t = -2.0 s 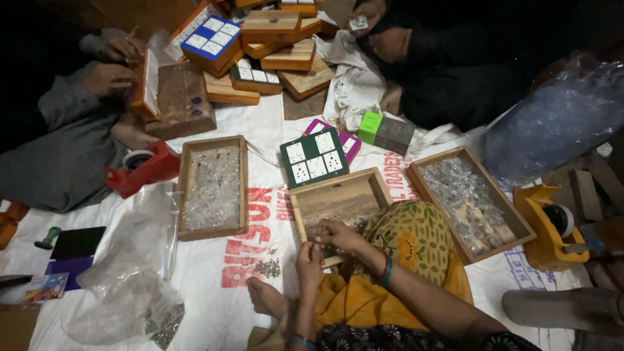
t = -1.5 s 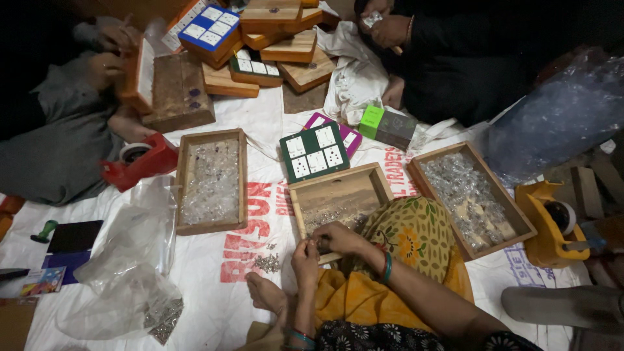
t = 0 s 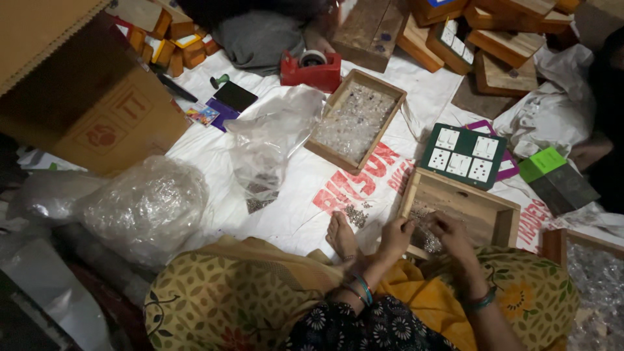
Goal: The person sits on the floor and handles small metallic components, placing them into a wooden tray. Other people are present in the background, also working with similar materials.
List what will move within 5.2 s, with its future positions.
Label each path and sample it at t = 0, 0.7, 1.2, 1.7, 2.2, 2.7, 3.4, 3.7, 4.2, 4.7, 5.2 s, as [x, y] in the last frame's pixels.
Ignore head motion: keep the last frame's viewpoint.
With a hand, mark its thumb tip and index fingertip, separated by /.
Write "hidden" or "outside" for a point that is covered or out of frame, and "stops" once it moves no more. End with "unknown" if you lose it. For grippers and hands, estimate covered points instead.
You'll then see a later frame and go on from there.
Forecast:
left hand: [413, 220]/[410, 222] [410, 219]/[417, 228] [407, 224]/[409, 233] [418, 231]/[418, 234] [413, 229]/[412, 230] [413, 230]/[410, 232] [413, 231]/[410, 233] [414, 230]/[410, 231] [413, 231]/[410, 231] [417, 232]/[415, 237] [409, 222]/[408, 223]
right hand: [422, 222]/[419, 215] [434, 218]/[427, 216] [409, 239]/[407, 234] [416, 224]/[417, 225] [418, 235]/[412, 225] [419, 232]/[415, 230] [420, 230]/[416, 221] [420, 230]/[417, 223] [419, 237]/[410, 226] [418, 229]/[416, 228] [409, 241]/[404, 235]

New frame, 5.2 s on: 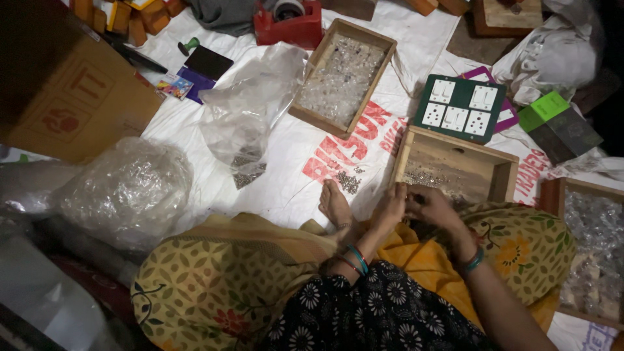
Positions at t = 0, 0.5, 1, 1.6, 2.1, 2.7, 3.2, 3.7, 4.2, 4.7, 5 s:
left hand: [404, 182]/[403, 183] [402, 184]/[408, 190] [401, 183]/[401, 189] [400, 179]/[403, 190] [408, 186]/[416, 185] [415, 189]/[416, 194] [412, 190]/[411, 198] stops
right hand: [404, 202]/[399, 195] [401, 206]/[395, 194] [400, 207]/[393, 194] [400, 209]/[396, 196] [411, 186]/[407, 187] [411, 183]/[407, 183] [414, 185]/[416, 184] [411, 199]/[405, 190] [415, 189]/[411, 181] [413, 194]/[405, 184] [414, 191]/[406, 184]

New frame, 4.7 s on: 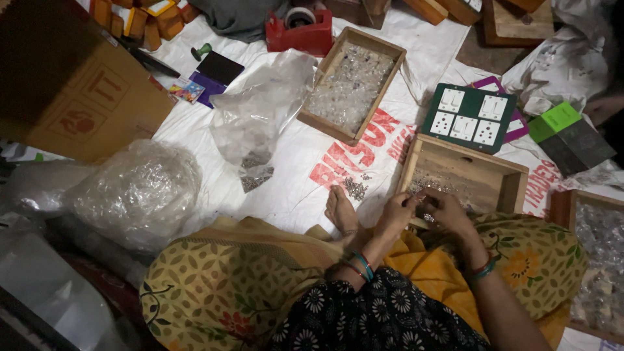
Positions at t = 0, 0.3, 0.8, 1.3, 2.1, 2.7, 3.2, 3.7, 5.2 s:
left hand: [419, 198]/[417, 204] [417, 198]/[416, 205] [417, 195]/[420, 203] [408, 191]/[407, 193] [422, 200]/[425, 203] [419, 198]/[419, 205] [416, 200]/[416, 205] [418, 197]/[418, 203] [417, 195]/[422, 199]
right hand: [421, 202]/[412, 192] [421, 200]/[413, 193] [422, 192]/[416, 192] [408, 211]/[401, 195] [419, 190]/[417, 192] [417, 203]/[412, 201] [427, 198]/[422, 192] [420, 199]/[415, 195] [417, 195]/[413, 193]

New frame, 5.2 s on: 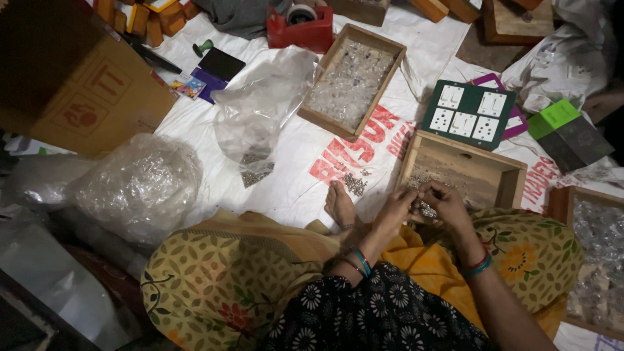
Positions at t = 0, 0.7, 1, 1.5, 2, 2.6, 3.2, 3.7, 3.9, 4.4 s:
left hand: [417, 191]/[421, 195] [421, 193]/[417, 199] [416, 194]/[414, 195] [415, 195]/[413, 196] [414, 197]/[413, 197] [411, 187]/[418, 192] [405, 188]/[411, 196] [404, 188]/[410, 193] [408, 186]/[417, 193] [420, 191]/[418, 195]
right hand: [416, 191]/[412, 189] [417, 195]/[411, 188] [421, 200]/[413, 190] [420, 194]/[416, 187] [412, 201]/[410, 194] [432, 181]/[428, 179] [404, 206]/[398, 202] [408, 204]/[398, 199] [413, 195]/[409, 196] [422, 185]/[420, 188]

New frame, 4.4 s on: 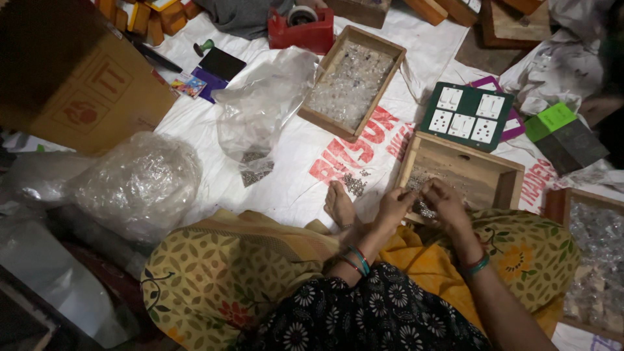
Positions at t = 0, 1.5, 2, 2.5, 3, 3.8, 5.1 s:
right hand: [421, 186]/[419, 188] [419, 199]/[413, 191] [414, 203]/[406, 188] [419, 198]/[414, 189] [416, 197]/[411, 194] [430, 184]/[426, 183] [419, 191]/[416, 192]

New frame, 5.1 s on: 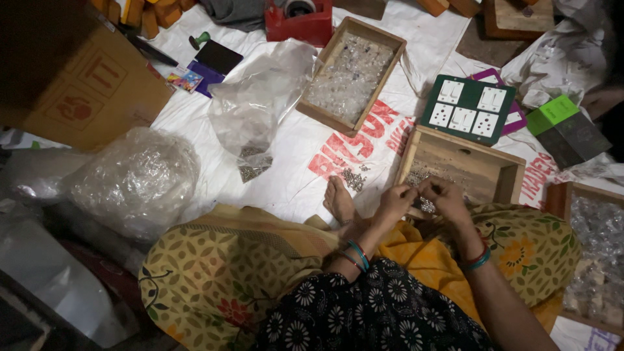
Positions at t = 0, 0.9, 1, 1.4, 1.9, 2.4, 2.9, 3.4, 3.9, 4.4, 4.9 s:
left hand: [417, 190]/[418, 193] [416, 188]/[418, 190] [415, 187]/[418, 188] [417, 186]/[417, 193] [416, 187]/[417, 192] [416, 188]/[416, 192] [416, 188]/[417, 191] [414, 188]/[415, 190] [406, 181]/[413, 192] [404, 185]/[407, 191] [416, 189]/[417, 187]
right hand: [419, 186]/[416, 187] [416, 188]/[412, 190] [415, 188]/[411, 188] [416, 192]/[411, 189] [418, 195]/[411, 187] [416, 190]/[414, 183] [418, 191]/[411, 183] [413, 189]/[408, 185] [411, 197]/[406, 194] [405, 203]/[399, 195] [421, 181]/[418, 185]

